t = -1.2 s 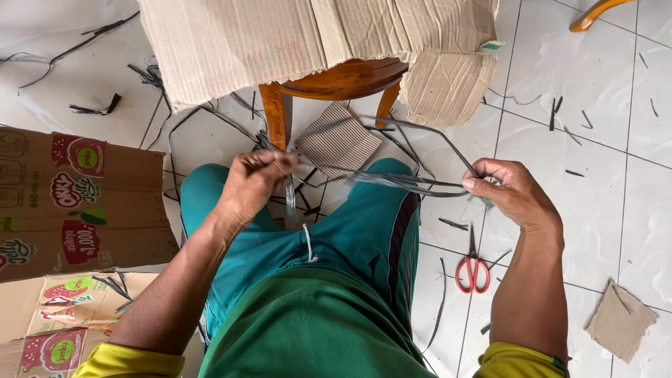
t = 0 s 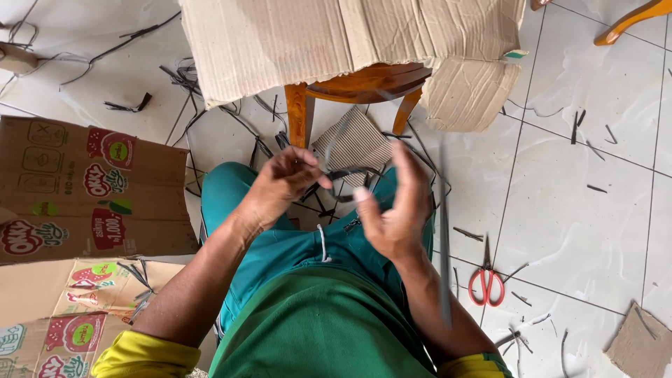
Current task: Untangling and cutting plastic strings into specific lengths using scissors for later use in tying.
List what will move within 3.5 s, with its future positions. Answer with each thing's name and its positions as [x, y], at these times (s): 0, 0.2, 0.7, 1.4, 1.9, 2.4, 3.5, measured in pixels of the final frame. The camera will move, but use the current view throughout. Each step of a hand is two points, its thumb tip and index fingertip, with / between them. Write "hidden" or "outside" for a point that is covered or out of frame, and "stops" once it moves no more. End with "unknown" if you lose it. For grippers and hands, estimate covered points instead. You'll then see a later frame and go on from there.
long black plastic string: [352, 176] [337, 180] [375, 149] [385, 135] [349, 60] outside [369, 107]
left hand: [319, 171]/[320, 162] [337, 192]/[339, 182] [200, 157]/[202, 160] [103, 106]/[86, 116] outside outside/[110, 9] [300, 136]/[312, 148]
right hand: [356, 184]/[393, 145] [328, 200]/[328, 170] [564, 162]/[551, 159] [664, 160]/[644, 174] [670, 147]/[654, 156] [585, 108]/[567, 125] [437, 146]/[429, 119]

